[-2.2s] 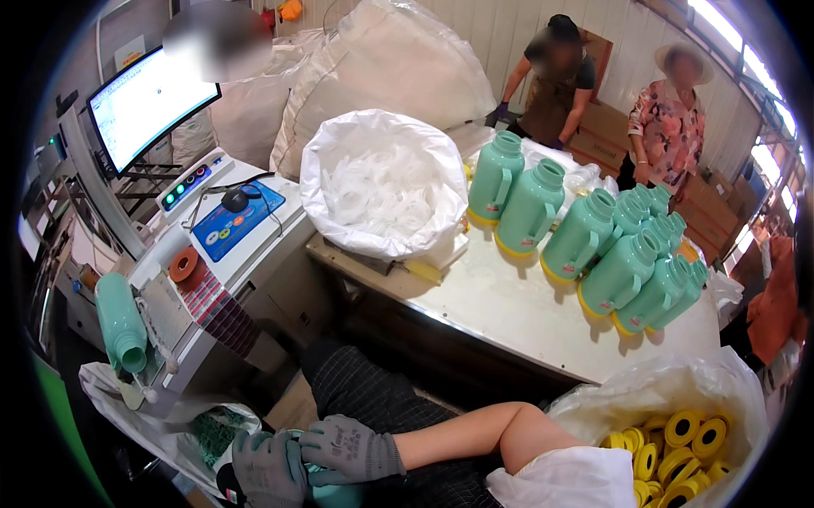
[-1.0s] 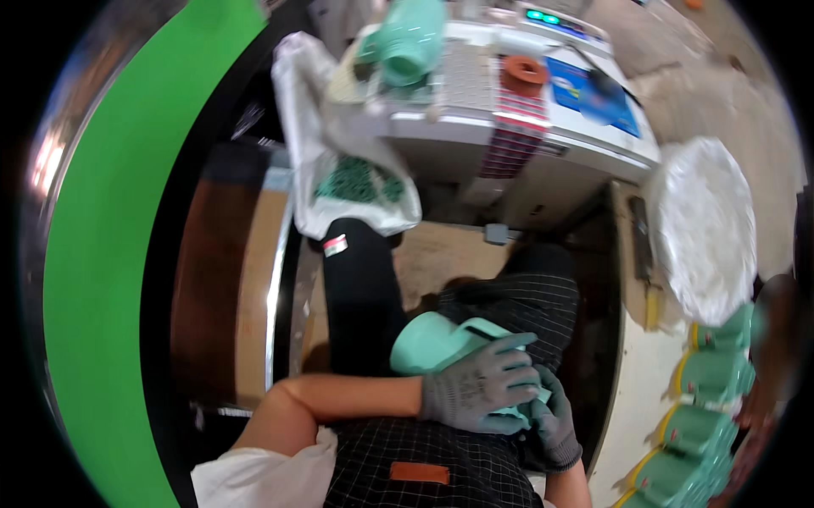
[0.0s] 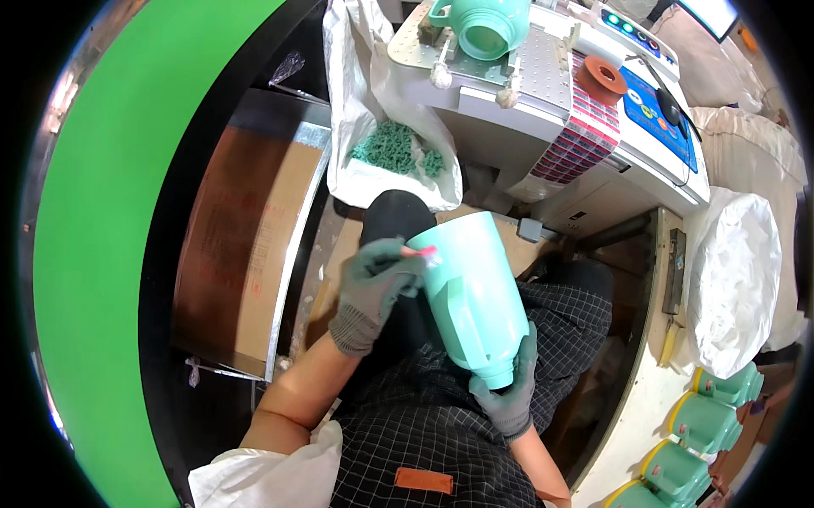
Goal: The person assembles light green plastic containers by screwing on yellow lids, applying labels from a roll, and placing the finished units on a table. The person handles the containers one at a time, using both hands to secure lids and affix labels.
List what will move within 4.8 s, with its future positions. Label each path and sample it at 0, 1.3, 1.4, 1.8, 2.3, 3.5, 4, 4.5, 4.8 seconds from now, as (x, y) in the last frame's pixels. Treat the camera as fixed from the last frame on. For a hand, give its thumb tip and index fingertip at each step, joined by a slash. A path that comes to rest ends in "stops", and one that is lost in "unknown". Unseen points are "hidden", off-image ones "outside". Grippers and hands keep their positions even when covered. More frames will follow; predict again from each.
light green plastic jug: (473, 298) (658, 235) (672, 219) outside (486, 2) (517, 13) stops
light green plastic jug: (488, 20) outside (494, 34) (429, 326) (437, 325) (469, 306) (460, 289) (479, 261) (525, 289)
round yellow lid: hidden hidden hidden hidden hidden hidden (568, 379) (571, 376) (632, 382)
small red and white label: (429, 255) (675, 172) (679, 152) hidden hidden hidden hidden hidden hidden
left hand: (414, 258)/(412, 259) (499, 53)/(532, 36) (505, 93)/(520, 39) (457, 280)/(448, 233) (456, 293)/(466, 251) (497, 223)/(511, 211) (436, 214)/(457, 199) (462, 190)/(472, 180) (449, 220)/(471, 215)
right hand: (470, 379)/(527, 333) (643, 330)/(693, 306) (655, 299)/(707, 282) (476, 58)/(475, 2) (454, 61)/(461, 11) outside (583, 405)/(586, 382) (561, 382)/(583, 376) (636, 394)/(645, 380)

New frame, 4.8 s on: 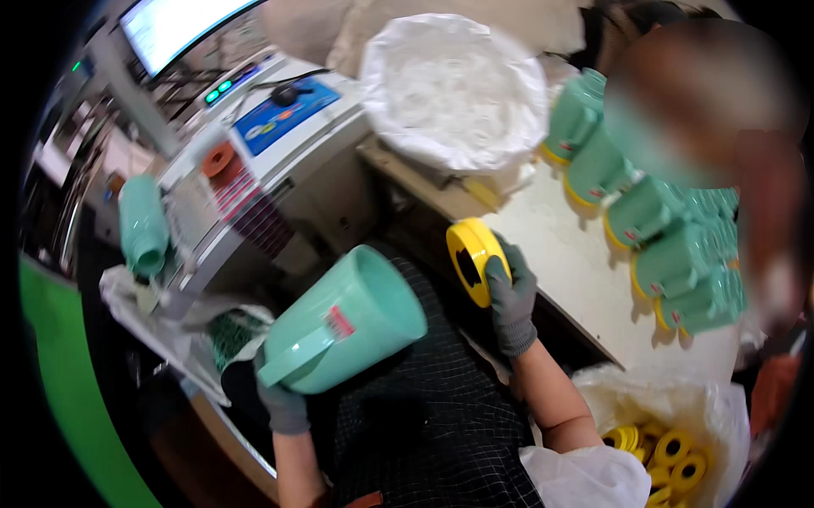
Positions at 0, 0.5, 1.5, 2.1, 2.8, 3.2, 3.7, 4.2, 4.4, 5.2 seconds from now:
light green plastic jug: (343, 323) (322, 356) (334, 349) (388, 379) (428, 330) (668, 289) (684, 279) stops
round yellow lid: (476, 260) (401, 300) (422, 309) (497, 366) (478, 296) (614, 308) (635, 298) stops
left hand: (260, 355)/(267, 335) (286, 367)/(297, 353) (241, 372)/(240, 354) (244, 366)/(263, 350) (300, 348)/(263, 282) (339, 310)/(326, 287) (316, 321)/(305, 313) (340, 334)/(333, 337) (347, 344)/(339, 344) (353, 352)/(352, 332)
right hand: (480, 267)/(482, 244) (411, 351)/(400, 290) (475, 300)/(440, 273) (515, 239)/(437, 251) (437, 374)/(438, 356) (640, 309)/(649, 312) (685, 296)/(702, 311) (338, 248)/(307, 164) (402, 278)/(377, 223) (484, 270)/(486, 228)

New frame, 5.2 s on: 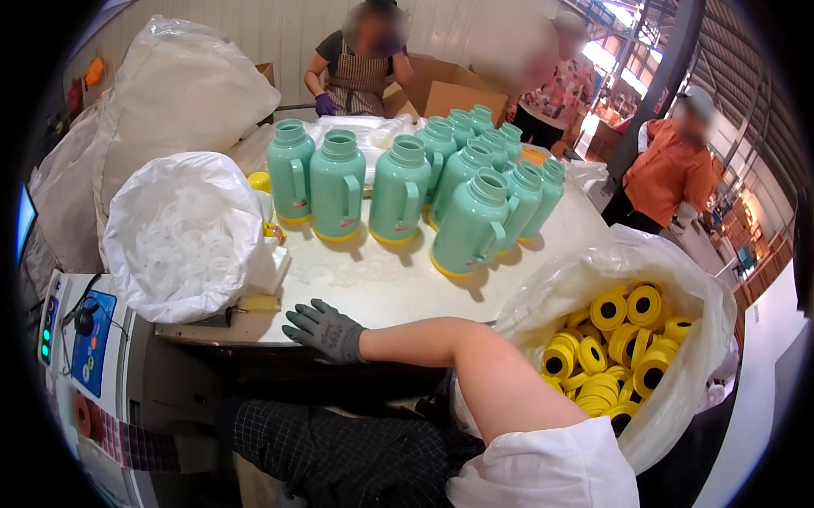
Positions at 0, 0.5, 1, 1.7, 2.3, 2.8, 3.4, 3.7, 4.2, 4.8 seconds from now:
light green plastic jug: hidden hidden hidden outside outside (318, 503) (330, 496) outside outside outside
small green plastic scrap: hidden hidden hidden hidden (286, 501) hidden hidden hidden (223, 429) outside
left hand: (298, 491)/(284, 477) (295, 476)/(284, 463) outside unknown
right hand: (316, 358)/(288, 326) (313, 338)/(301, 317) (313, 334)/(289, 306) (324, 351)/(298, 317) outside/(252, 494) (325, 484)/(306, 484) (327, 482)/(321, 482) (348, 481)/(344, 481) (237, 450)/(219, 434) outside

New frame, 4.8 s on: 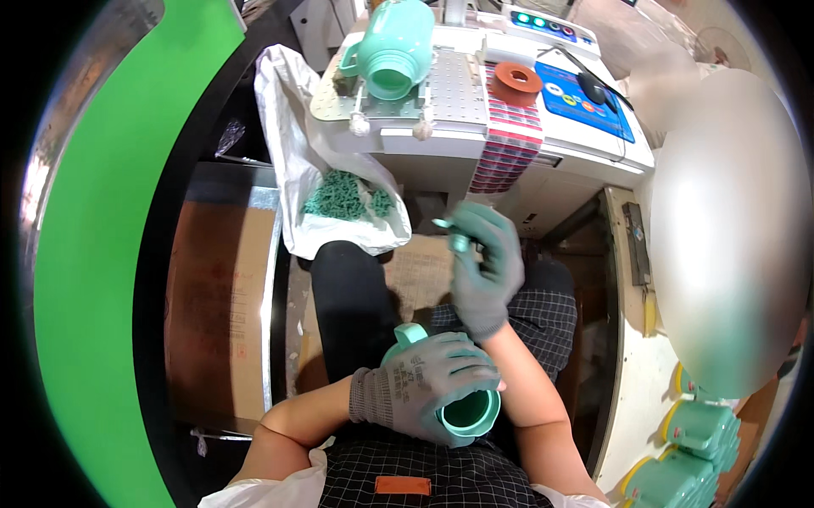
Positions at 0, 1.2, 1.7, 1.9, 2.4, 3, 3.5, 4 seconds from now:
light green plastic jug: (445, 384) (402, 335) (389, 337) (394, 347) (398, 351) (413, 367) (505, 381) (569, 309)
left hand: (467, 436)/(500, 383) (460, 352)/(466, 271) (451, 351)/(444, 333) (464, 365)/(466, 350) (454, 343)/(472, 319) (474, 337)/(480, 322) (511, 278)/(502, 245) (466, 153)/(449, 136)
right hand: (451, 230)/(449, 207) (652, 263)/(654, 261) (449, 371)/(458, 335) (446, 385)/(457, 349) (441, 375)/(454, 358) (448, 391)/(473, 376) (586, 411)/(582, 376) (565, 388)/(605, 360)

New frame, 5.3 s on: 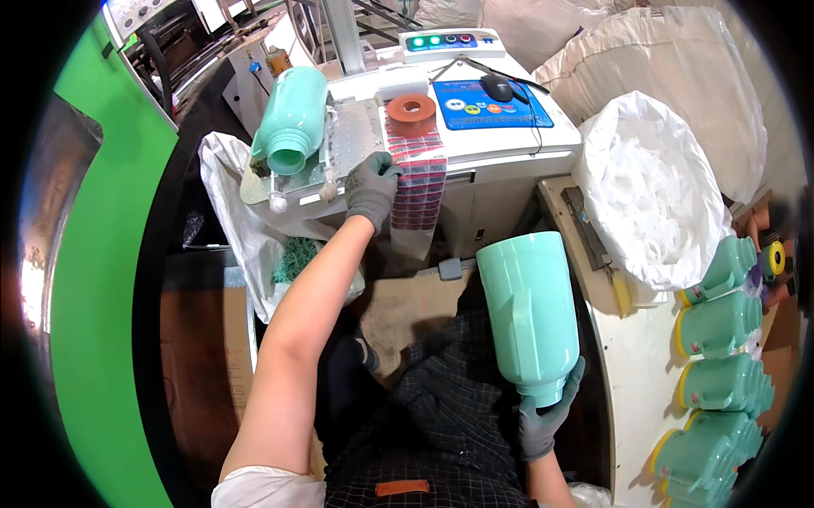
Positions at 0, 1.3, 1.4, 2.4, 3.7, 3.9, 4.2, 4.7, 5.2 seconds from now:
light green plastic jug: (293, 118) (276, 120) (272, 121) (337, 397) (474, 433) (486, 442) (485, 433) (443, 377) (453, 376)
light green plastic jug: (530, 315) (528, 272) (512, 239) (300, 114) stops
round yellow lid: hidden hidden hidden hidden hidden hidden outside (561, 353) (535, 360)
small red and white label: hidden hidden hidden hidden hidden hidden hidden (469, 399) (470, 358)
small red and white label: (396, 168) (512, 225) (484, 187) hidden hidden hidden hidden hidden hidden
left hand: (395, 171)/(389, 167) (302, 175)/(302, 139) (296, 165)/(305, 132) (374, 392)/(360, 336) (421, 354)/(436, 309) (422, 366)/(435, 319) (429, 361)/(441, 319) (339, 328)/(359, 324) (397, 359)/(411, 348)
right hand: (523, 394)/(580, 359) (544, 360)/(594, 316) (537, 335)/(592, 289) (289, 176)/(278, 132) outside outside outside (583, 363)/(587, 344) (522, 419)/(550, 365)

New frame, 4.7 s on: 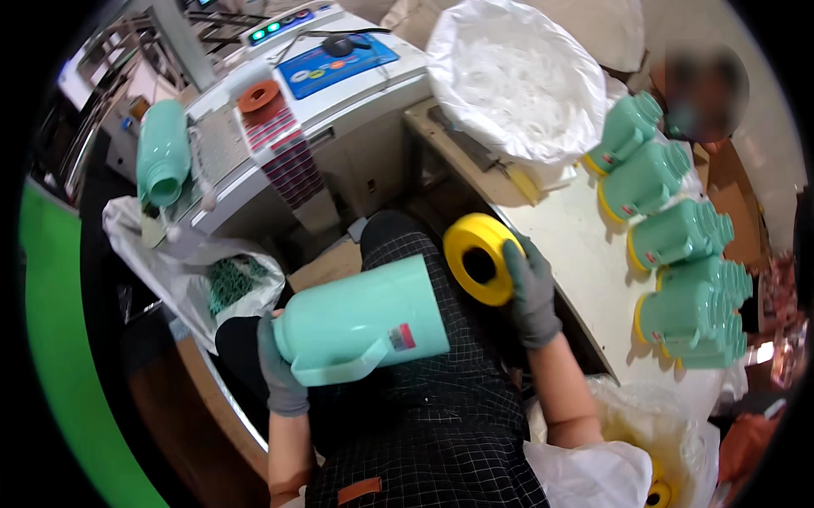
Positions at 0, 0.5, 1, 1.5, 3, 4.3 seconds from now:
light green plastic jug: (362, 324) (376, 316) (361, 315) (415, 306) (691, 285) (691, 285)
round yellow lid: (482, 259) (449, 272) (460, 257) (492, 288) (656, 298) (656, 298)
small red and white label: (402, 337) (387, 297) (433, 312) hidden (669, 307) (669, 307)
left hand: (265, 323)/(281, 312) (325, 329)/(335, 313) (261, 343)/(273, 328) (348, 319)/(286, 245) (328, 285)/(321, 270) (331, 315)/(323, 307)
right hand: (501, 257)/(499, 239) (450, 332)/(453, 268) (472, 266)/(450, 257) (413, 369)/(418, 348) (392, 374)/(344, 361) (286, 405)/(264, 389)

